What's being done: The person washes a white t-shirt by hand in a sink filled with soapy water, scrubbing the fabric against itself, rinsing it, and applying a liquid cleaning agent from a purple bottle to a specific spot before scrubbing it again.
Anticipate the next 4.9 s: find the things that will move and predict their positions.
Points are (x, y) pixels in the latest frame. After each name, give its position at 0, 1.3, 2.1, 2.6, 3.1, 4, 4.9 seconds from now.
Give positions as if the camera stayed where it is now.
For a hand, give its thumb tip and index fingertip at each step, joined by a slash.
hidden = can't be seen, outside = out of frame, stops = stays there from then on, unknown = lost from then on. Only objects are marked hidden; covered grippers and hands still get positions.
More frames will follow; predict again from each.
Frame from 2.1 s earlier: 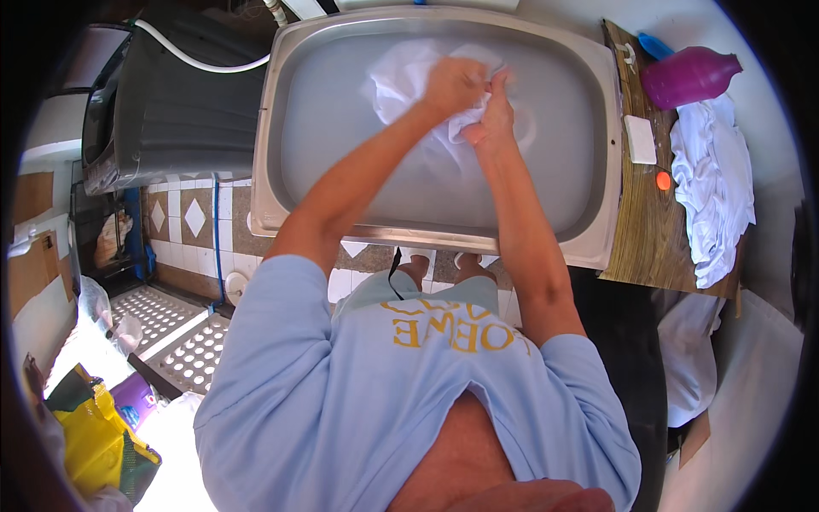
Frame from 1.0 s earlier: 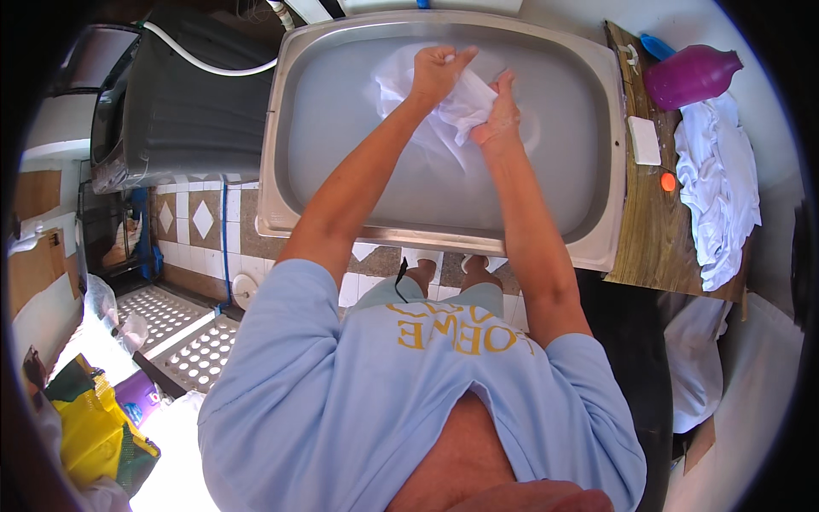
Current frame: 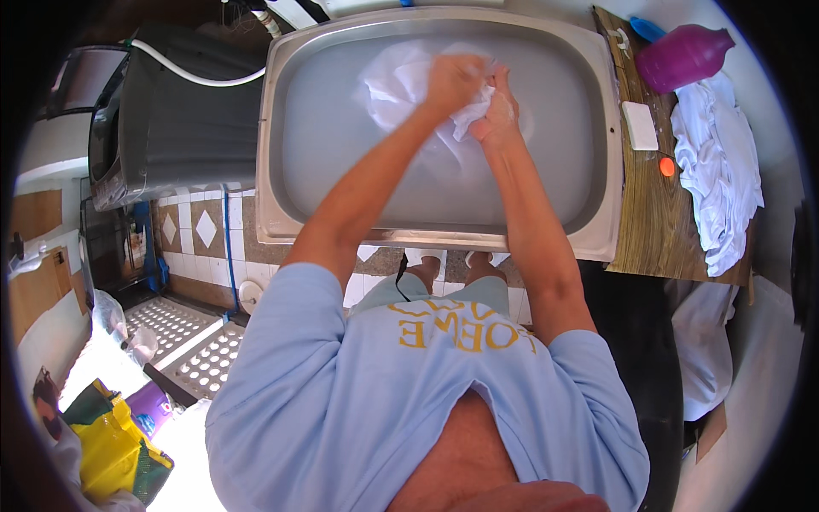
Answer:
white t-shirt: (412, 90) (433, 83) (449, 82) (446, 72) (450, 75) (403, 82) (412, 86)
left hand: (490, 78)/(482, 81) (520, 97)/(515, 99) (481, 44)/(475, 58) (485, 43)/(483, 51) (470, 84)/(470, 88) (469, 55)/(464, 60) (477, 59)/(472, 75)
right hand: (505, 65)/(480, 73) (516, 72)/(487, 65) (520, 28)/(497, 41) (497, 9)/(500, 24) (503, 68)/(499, 51) (488, 65)/(460, 68) (501, 60)/(479, 70)

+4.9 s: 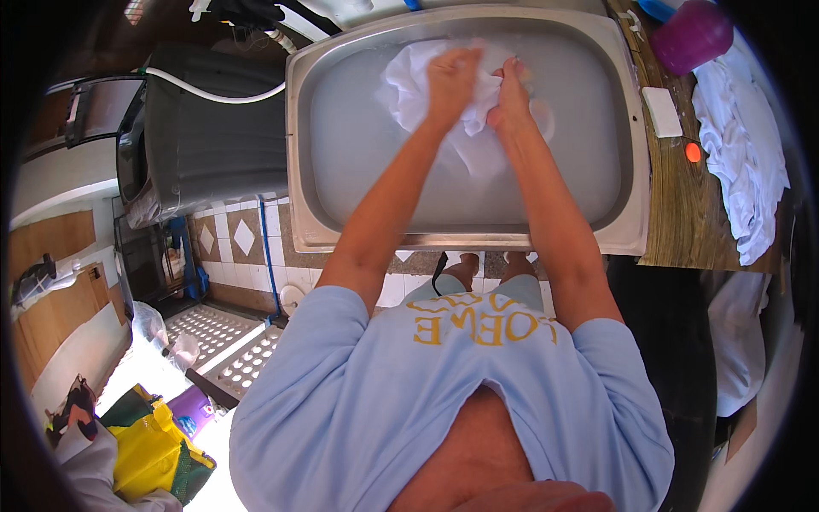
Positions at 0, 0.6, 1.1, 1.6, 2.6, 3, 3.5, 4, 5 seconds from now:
white t-shirt: (429, 92) (427, 96) (459, 93) (455, 99) (459, 90) (437, 93) (430, 93) (442, 85) (460, 95)
left hand: (488, 60)/(486, 75) (488, 54)/(488, 61) (440, 33)/(441, 65) (420, 29)/(427, 62) (449, 29)/(447, 60) (533, 95)/(525, 95) (492, 46)/(493, 46) (537, 112)/(533, 107) (468, 24)/(460, 51)
right hand: (513, 56)/(493, 69) (494, 62)/(481, 68) (510, 46)/(505, 67) (477, 69)/(472, 69) (514, 36)/(493, 40) (524, 58)/(501, 68) (508, 52)/(487, 54) (527, 61)/(501, 56) (526, 49)/(502, 58)

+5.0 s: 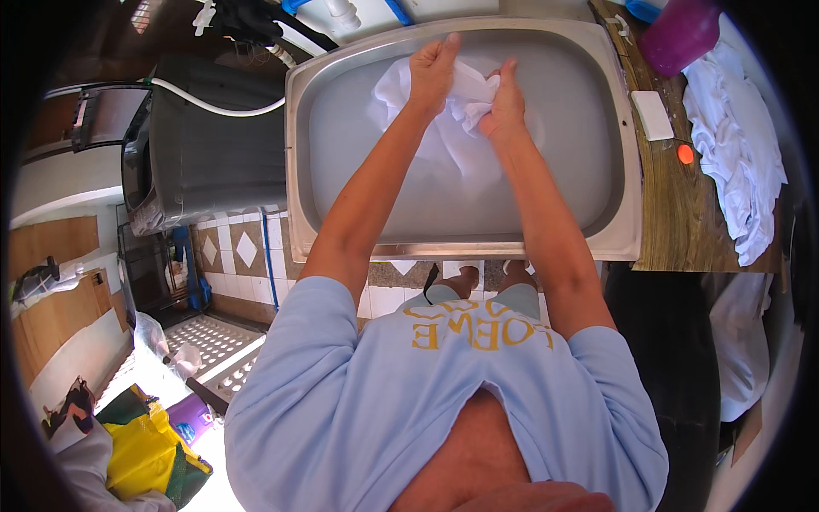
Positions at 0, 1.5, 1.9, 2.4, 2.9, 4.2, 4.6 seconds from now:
white t-shirt: (450, 108) (448, 107) (457, 106) (478, 115) (481, 118) (472, 103) (469, 119)
left hand: (456, 38)/(449, 65) (409, 43)/(425, 76) (466, 78)/(464, 85) (487, 66)/(500, 83) (506, 80)/(516, 88) (608, 102)/(613, 92) (469, 86)/(481, 80)
right hand: (515, 59)/(491, 69) (502, 49)/(484, 73) (485, 63)/(493, 62) (549, 73)/(550, 76) (555, 74)/(559, 78) (578, 86)/(550, 72) (542, 72)/(511, 73)

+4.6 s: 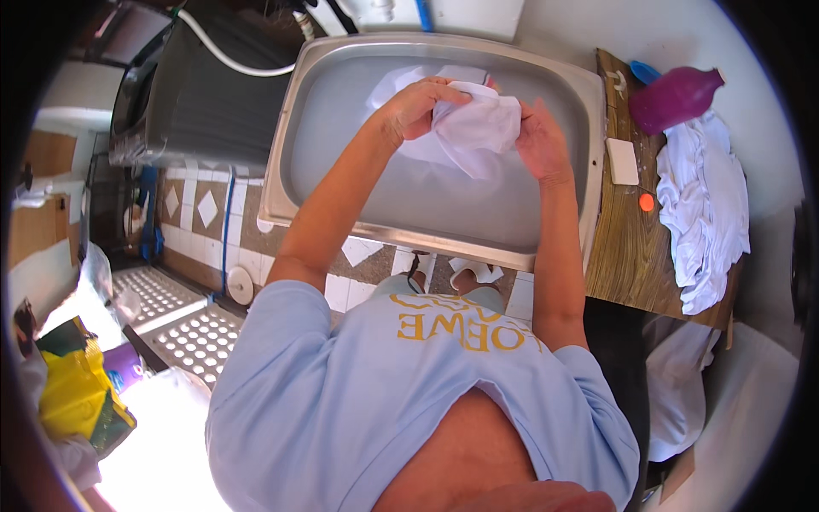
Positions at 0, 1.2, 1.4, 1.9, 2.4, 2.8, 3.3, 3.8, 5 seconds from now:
white t-shirt: (458, 125) (443, 113) (432, 109) (430, 110) (438, 114) (443, 112) (432, 114) (430, 112) (437, 117)
left hand: (468, 97)/(479, 95) (514, 117)/(513, 118) (507, 108)/(506, 107) (517, 118)/(505, 125) (481, 123)/(473, 115) (495, 86)/(495, 95) (504, 90)/(497, 99) (509, 101)/(501, 109) (521, 109)/(514, 113)
right hand: (535, 102)/(507, 97) (517, 113)/(497, 108) (516, 108)/(492, 103) (519, 117)/(500, 115) (511, 130)/(520, 123) (514, 99)/(501, 97) (513, 92)/(490, 91) (519, 97)/(495, 98) (517, 98)/(496, 97)

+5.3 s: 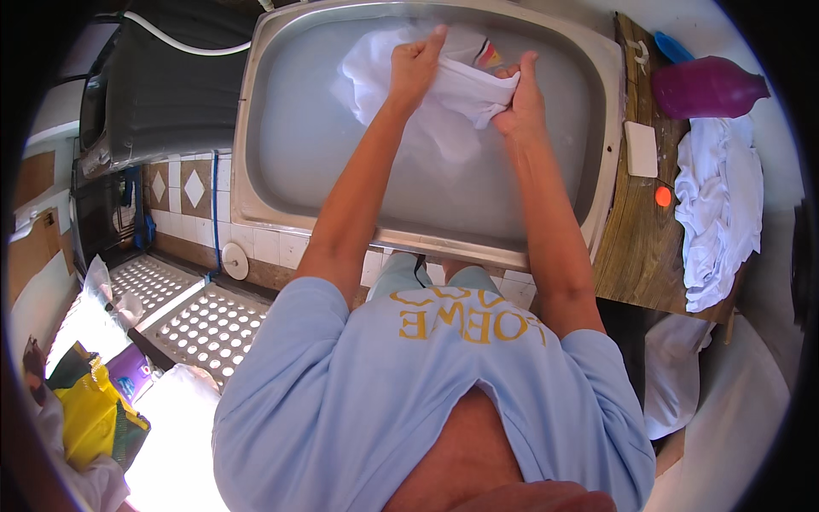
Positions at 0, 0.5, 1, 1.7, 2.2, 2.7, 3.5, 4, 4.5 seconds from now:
white t-shirt: (445, 90) (441, 90) (436, 83) (426, 82) (404, 80) (405, 83) (457, 97) (475, 97) (477, 108)
left hand: (449, 42)/(437, 64) (451, 46)/(449, 63) (435, 29)/(442, 43) (464, 68)/(456, 65) (521, 75)/(515, 73) (500, 43)/(494, 51) (509, 6)/(491, 40) (548, 13)/(513, 36) (617, 73)/(564, 56)
right hand: (534, 53)/(516, 76) (522, 38)/(510, 55) (496, 44)/(509, 49) (508, 61)/(510, 69) (512, 53)/(487, 48) (510, 55)/(483, 55) (519, 103)/(508, 85) (545, 108)/(543, 104) (559, 109)/(548, 103)

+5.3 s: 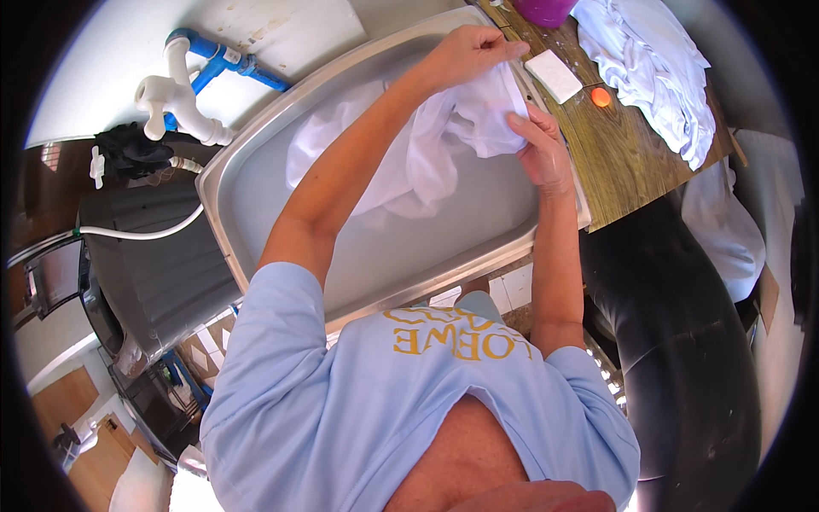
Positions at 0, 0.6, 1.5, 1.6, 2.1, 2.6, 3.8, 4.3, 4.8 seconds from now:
white t-shirt: (422, 143) (428, 176) (426, 182) (420, 168) (425, 168) (396, 169) (392, 179) (395, 182) (388, 184)
left hand: (522, 53)/(497, 64) (570, 114)/(562, 145) (529, 90)/(538, 117) (467, 75)/(494, 97) (405, 82)/(396, 96) (470, 73)/(456, 83) (463, 75)/(451, 85) (439, 76)/(435, 87) (469, 86)/(459, 92)
right hand: (514, 116)/(498, 101) (562, 86)/(567, 85) (506, 57)/(504, 53) (482, 48)/(468, 50) (433, 91)/(449, 90) (433, 58)/(416, 66) (442, 69)/(419, 77) (439, 69)/(417, 80) (431, 86)/(421, 86)

